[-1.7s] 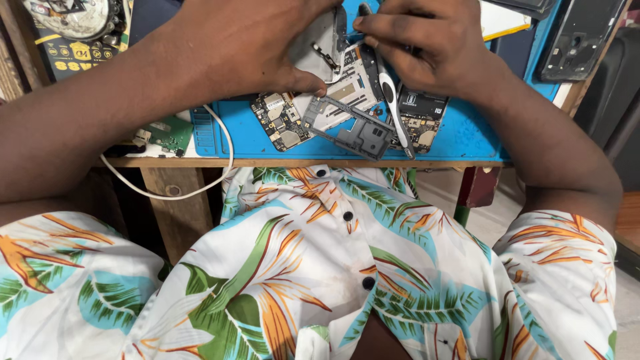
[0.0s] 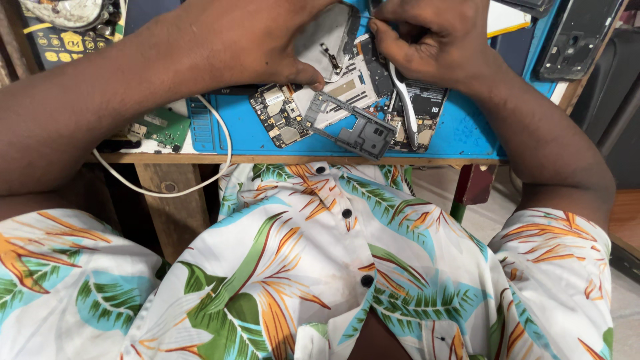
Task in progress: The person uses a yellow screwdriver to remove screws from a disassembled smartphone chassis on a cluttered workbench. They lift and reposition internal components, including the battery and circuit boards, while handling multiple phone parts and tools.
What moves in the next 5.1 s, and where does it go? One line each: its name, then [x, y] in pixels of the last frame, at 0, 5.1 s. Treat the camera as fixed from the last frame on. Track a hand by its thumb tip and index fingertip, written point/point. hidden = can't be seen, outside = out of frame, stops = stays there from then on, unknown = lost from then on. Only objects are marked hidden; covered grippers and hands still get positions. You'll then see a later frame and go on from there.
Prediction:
right hand: [383, 24]/[384, 20] [360, 94]/[363, 85]

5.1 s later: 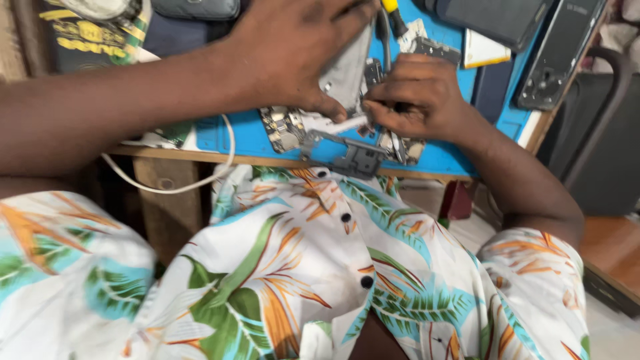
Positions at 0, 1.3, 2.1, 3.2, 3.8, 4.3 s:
right hand: [371, 107]/[375, 99] [377, 105]/[380, 96] [369, 96]/[373, 88] [371, 83]/[375, 73] [374, 83]/[381, 75] [371, 90]/[377, 82]

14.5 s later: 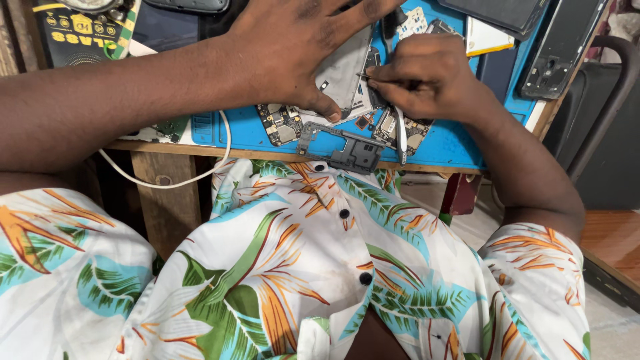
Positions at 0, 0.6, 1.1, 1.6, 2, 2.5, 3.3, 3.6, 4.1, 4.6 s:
silver phone display panel: hidden hidden [342, 67] [341, 66] [346, 63] [347, 71] [350, 69] [347, 65] [334, 53] [334, 43]
small thin metal pry tool: [364, 75] [366, 86] hidden hidden hidden [405, 42] [395, 51] [393, 58] [400, 47] [423, 16]
right hand: [379, 81]/[376, 73] [379, 82]/[381, 77] [376, 82]/[377, 78] [375, 82]/[377, 79] [396, 61]/[402, 52] [412, 49]/[418, 40] [399, 59]/[400, 44] [399, 63]/[400, 48] [417, 57]/[417, 43] [441, 23]/[440, 6]

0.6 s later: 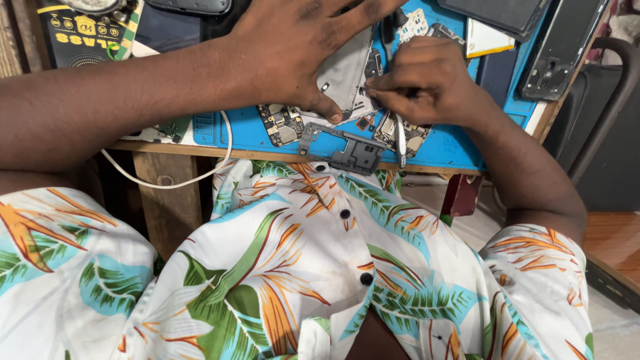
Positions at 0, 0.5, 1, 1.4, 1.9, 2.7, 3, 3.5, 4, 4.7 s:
silver phone display panel: hidden [342, 69] [341, 68] [346, 64] [347, 72] [349, 71] [347, 66] [334, 55] [334, 45] [349, 47]
small thin metal pry tool: [366, 88] hidden hidden hidden [405, 44] [395, 53] [393, 60] [400, 49] [422, 18] hidden
right hand: [379, 84]/[381, 79] [376, 84]/[377, 80] [375, 84]/[377, 81] [395, 63]/[401, 54] [411, 51]/[417, 42] [399, 61]/[400, 46] [398, 65]/[399, 50] [416, 59]/[416, 45] [440, 25]/[439, 8] outside

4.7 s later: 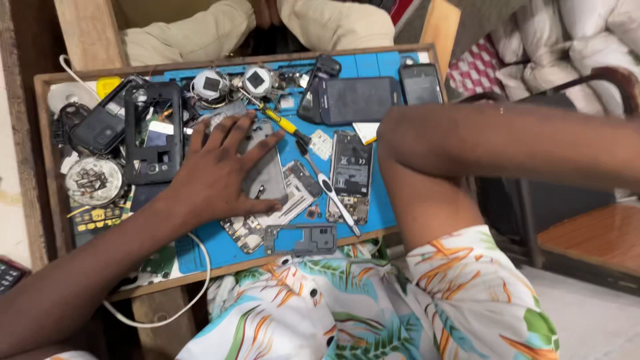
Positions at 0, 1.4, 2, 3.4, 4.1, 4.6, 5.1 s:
small thin metal pry tool: hidden hidden [286, 150] [282, 160] [282, 169] [281, 166] [281, 162]
left hand: [279, 203]/[280, 128] [275, 205]/[274, 127] [265, 214]/[255, 124] [269, 204]/[259, 119] [267, 205]/[257, 119] [270, 205]/[260, 116] [267, 212]/[259, 120]
right hand: [505, 91]/[508, 82] [496, 91]/[501, 80] [296, 155]/[288, 148] [288, 158]/[287, 152] [290, 169]/[289, 162] [293, 166]/[292, 159] [294, 164]/[287, 156]

